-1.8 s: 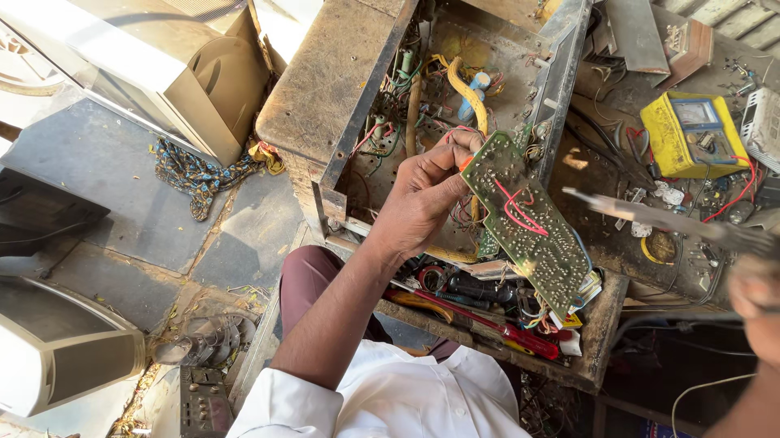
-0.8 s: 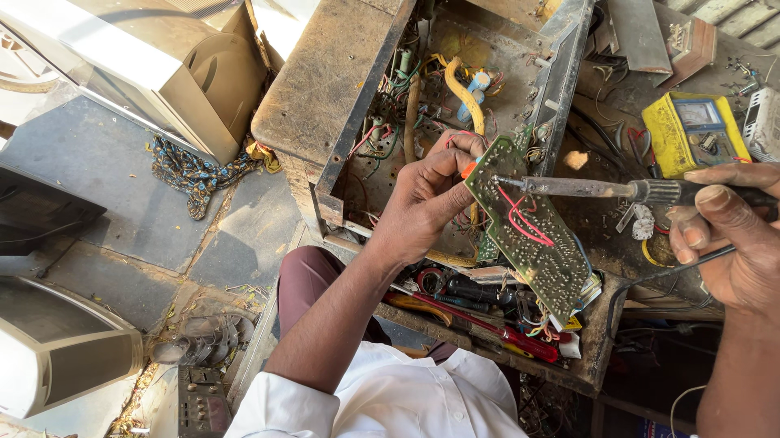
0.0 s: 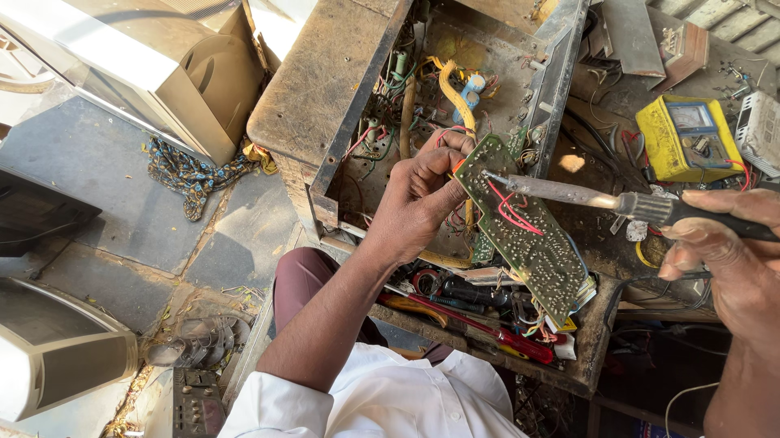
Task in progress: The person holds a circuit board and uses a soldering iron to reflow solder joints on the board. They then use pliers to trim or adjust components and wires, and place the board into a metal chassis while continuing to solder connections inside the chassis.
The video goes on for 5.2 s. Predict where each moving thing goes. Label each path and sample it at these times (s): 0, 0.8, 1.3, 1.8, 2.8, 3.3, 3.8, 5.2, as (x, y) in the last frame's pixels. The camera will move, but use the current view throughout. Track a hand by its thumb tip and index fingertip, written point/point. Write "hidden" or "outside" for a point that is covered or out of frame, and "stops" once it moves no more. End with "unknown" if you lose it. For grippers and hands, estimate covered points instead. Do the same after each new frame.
green circuit board with wires: (522, 225) (521, 220) (524, 217) (523, 215) (538, 210) (540, 210) (535, 214) (535, 216)
soldering iron: (636, 207) (626, 200) (623, 190) (619, 196) (651, 206) (657, 200) (644, 205) (640, 203)
right hand: (694, 229)/(694, 207) (678, 219)/(674, 191) (673, 204)/(670, 184) (663, 216)/(666, 190) (707, 224)/(699, 212) (713, 220)/(708, 210) (702, 218)/(691, 209) (700, 216)/(688, 206)

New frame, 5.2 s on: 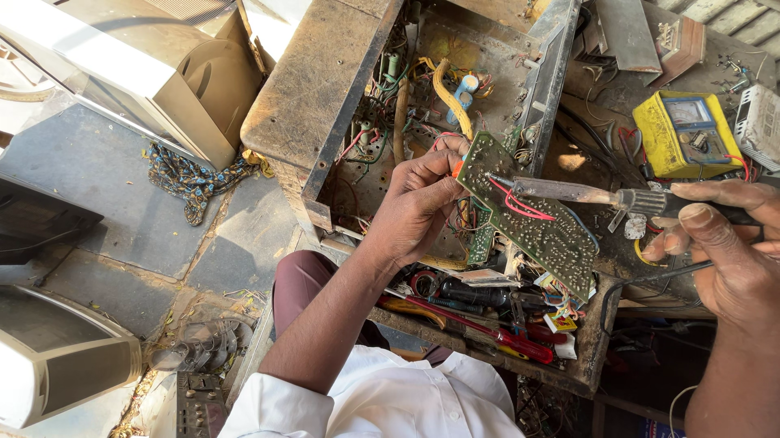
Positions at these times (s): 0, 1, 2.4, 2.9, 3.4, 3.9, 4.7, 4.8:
soldering iron: (636, 201) (631, 191) (612, 219) (609, 213) (610, 198) (616, 191) (757, 220) outside
left hand: (467, 186)/(480, 175) (471, 176)/(479, 168) (468, 172)/(478, 170) (465, 172)/(477, 169) (465, 172)/(476, 171) (466, 171)/(476, 172) (454, 181)/(460, 179) (443, 180)/(454, 174)
right hand: (697, 213)/(684, 203) (683, 219)/(678, 187) (644, 255)/(649, 220) (643, 252)/(642, 213) (646, 235)/(646, 195) (651, 222)/(647, 181) (746, 266)/(752, 245) outside

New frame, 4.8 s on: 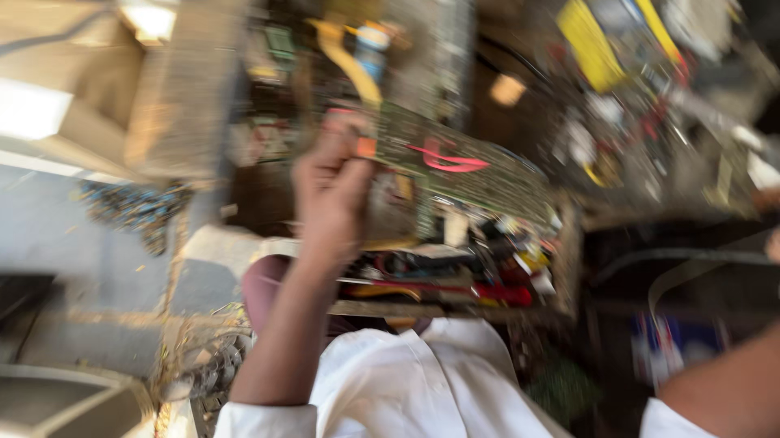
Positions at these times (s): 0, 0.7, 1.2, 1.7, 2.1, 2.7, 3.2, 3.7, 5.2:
green circuit board with wires: (463, 164) (449, 163) (466, 162) (508, 120) (515, 122) (570, 93) (513, 201) (500, 192) (467, 181)
soldering iron: (746, 144) (698, 168) (692, 192) stops
left hand: (369, 158)/(377, 149) (361, 160)/(373, 163) (384, 157)/(389, 158) (371, 192)/(366, 201) (360, 189)/(349, 189) (324, 94)/(303, 84) (400, 239)/(403, 206) (400, 205)/(412, 207) (403, 257)/(401, 259)
right hand: (731, 197)/(736, 177) (690, 208)/(704, 198) (526, 214)/(555, 184) (586, 193)/(581, 189) (589, 182)/(586, 184) (627, 192)/(618, 201) (578, 217)/(583, 209) (555, 218)/(572, 199) (522, 170)/(530, 130)

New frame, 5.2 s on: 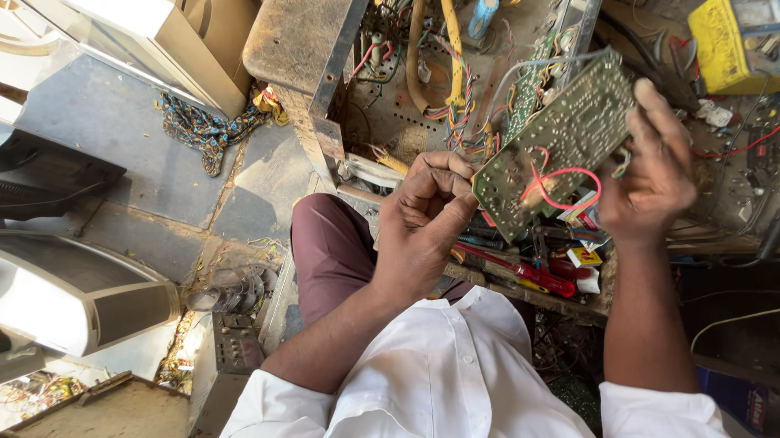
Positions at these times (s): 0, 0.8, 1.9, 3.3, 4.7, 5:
soldering iron: (771, 237) hidden hidden outside (722, 269) (716, 267)
left hand: (475, 201)/(473, 202) (477, 220)/(456, 201) (464, 224)/(461, 213) (493, 208)/(501, 205) (495, 205)/(499, 209) (495, 202)/(502, 203)
right hand: (612, 152)/(637, 108) (514, 248)/(542, 198) (505, 244)/(538, 197) outside (771, 321)/outside outside

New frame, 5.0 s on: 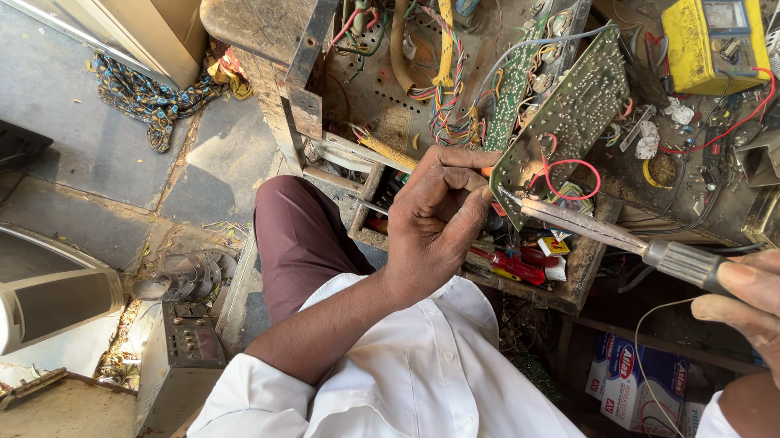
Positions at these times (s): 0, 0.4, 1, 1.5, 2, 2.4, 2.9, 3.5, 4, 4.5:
soldering iron: (667, 257) (661, 257) (652, 257) (662, 253) (660, 253) (687, 231) (668, 236) stops
left hand: (484, 192)/(492, 193) (479, 191)/(488, 193) (484, 186)/(476, 197) (488, 193)/(486, 195) (490, 188)/(485, 184) (490, 190)/(489, 185) stops
right hand: (743, 309)/(745, 276) (724, 310)/(726, 273) (697, 311)/(709, 268) (731, 298)/(729, 263) (719, 306)/(721, 267) (730, 289)/(725, 252) (726, 289)/(718, 251) (723, 285)/(695, 280) (734, 289)/(707, 278) (734, 289)/(710, 273)

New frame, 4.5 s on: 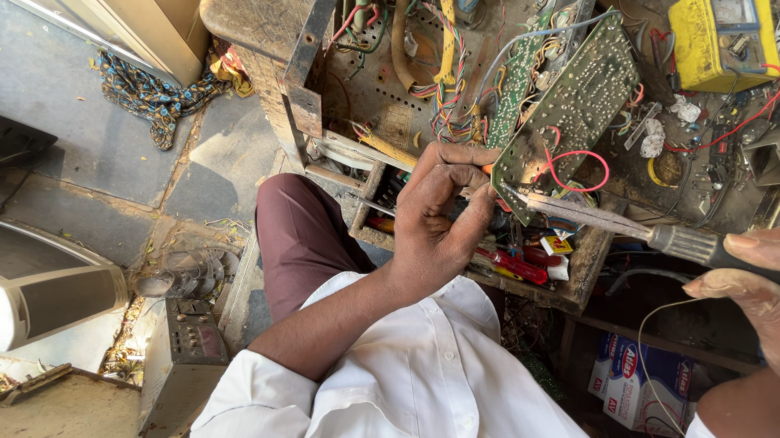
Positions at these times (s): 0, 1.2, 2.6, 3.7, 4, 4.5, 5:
soldering iron: (674, 241) (654, 251) (678, 250) (661, 268) (654, 282) (646, 284) hidden
left hand: (488, 189)/(492, 186) (487, 187)/(489, 189) (490, 198)/(492, 196) (490, 198)/(492, 201) stops
right hand: (740, 289)/(716, 273) (726, 300)/(712, 264) (743, 314)/(746, 268) (710, 310)/(700, 280) (691, 348)/(688, 305) (688, 345)/(696, 298) unknown

